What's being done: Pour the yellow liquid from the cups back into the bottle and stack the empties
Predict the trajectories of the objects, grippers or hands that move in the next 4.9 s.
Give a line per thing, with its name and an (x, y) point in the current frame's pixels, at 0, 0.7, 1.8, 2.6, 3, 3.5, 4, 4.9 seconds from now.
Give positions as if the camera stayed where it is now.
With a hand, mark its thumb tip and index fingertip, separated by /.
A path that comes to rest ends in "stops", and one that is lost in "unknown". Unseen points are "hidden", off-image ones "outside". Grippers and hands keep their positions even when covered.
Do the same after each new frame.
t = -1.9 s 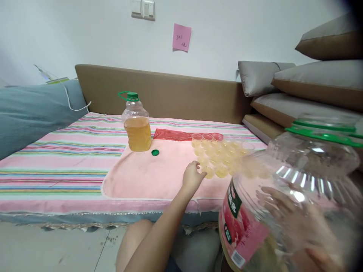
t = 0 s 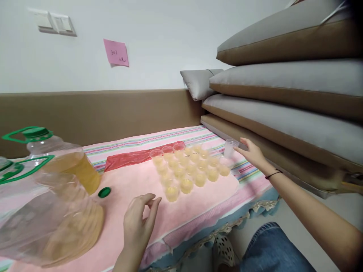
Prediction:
open clear plastic bottle with green handle: (48, 219) (48, 219) (48, 219) (48, 219) (62, 220) (74, 205) (178, 257) (212, 256)
small clear plastic cup: (230, 147) (230, 146) (139, 218) hidden hidden hidden hidden (128, 231)
left hand: (158, 200)/(156, 198) (164, 184)/(164, 180) (101, 214)/(107, 209) outside outside outside outside/(136, 235) outside/(187, 218)
right hand: (234, 147)/(239, 138) (228, 143)/(237, 131) (138, 231)/(132, 196) (71, 252)/(93, 194) outside/(80, 193) outside/(82, 184) (183, 269)/(182, 204) (226, 257)/(213, 204)

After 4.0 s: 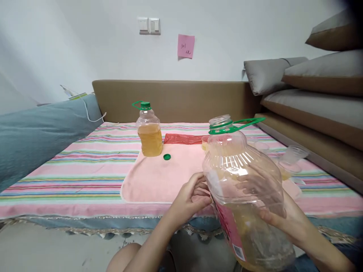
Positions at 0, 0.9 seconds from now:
open clear plastic bottle with green handle: (247, 200) (273, 217)
left hand: (214, 197)/(213, 176) (264, 223)/(244, 186)
right hand: (256, 205)/(252, 169) (285, 226)/(275, 184)

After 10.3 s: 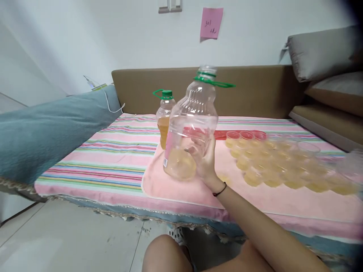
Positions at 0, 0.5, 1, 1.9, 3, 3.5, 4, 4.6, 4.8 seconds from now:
open clear plastic bottle with green handle: (191, 130) (171, 143) (169, 141) stops
small clear plastic cup: (225, 181) (225, 181) (225, 181) (226, 177) (214, 136) stops
right hand: (192, 146)/(209, 126) (170, 157)/(184, 137) (217, 150)/(232, 120) (240, 190)/(240, 174) unknown

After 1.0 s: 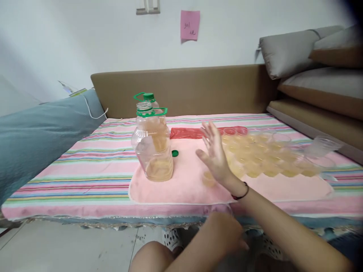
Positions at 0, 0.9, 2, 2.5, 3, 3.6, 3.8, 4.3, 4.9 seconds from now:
small clear plastic cup: (209, 178) (211, 175) (200, 136) stops
right hand: (194, 152)/(208, 122) (224, 187)/(224, 171) unknown

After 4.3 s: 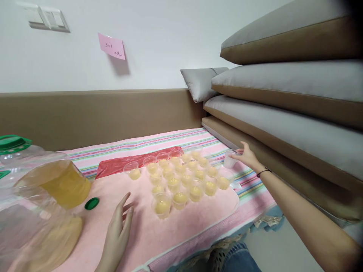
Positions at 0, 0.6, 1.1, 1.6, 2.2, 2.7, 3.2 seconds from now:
open clear plastic bottle with green handle: (34, 234) (34, 234) (34, 234) (34, 234) (34, 234) (34, 234) (3, 250)
small clear plastic cup: (231, 158) (232, 157) (220, 141) (115, 240) (114, 249) hidden hidden
left hand: (132, 207)/(128, 194) (121, 211)/(118, 198) (113, 215)/(114, 202) (94, 238)/(99, 223) outside outside outside
right hand: (229, 155)/(241, 142) (231, 153)/(245, 139) (219, 141)/(231, 113) (114, 251)/(113, 195) (117, 256)/(120, 209) outside/(60, 201) outside/(49, 201)

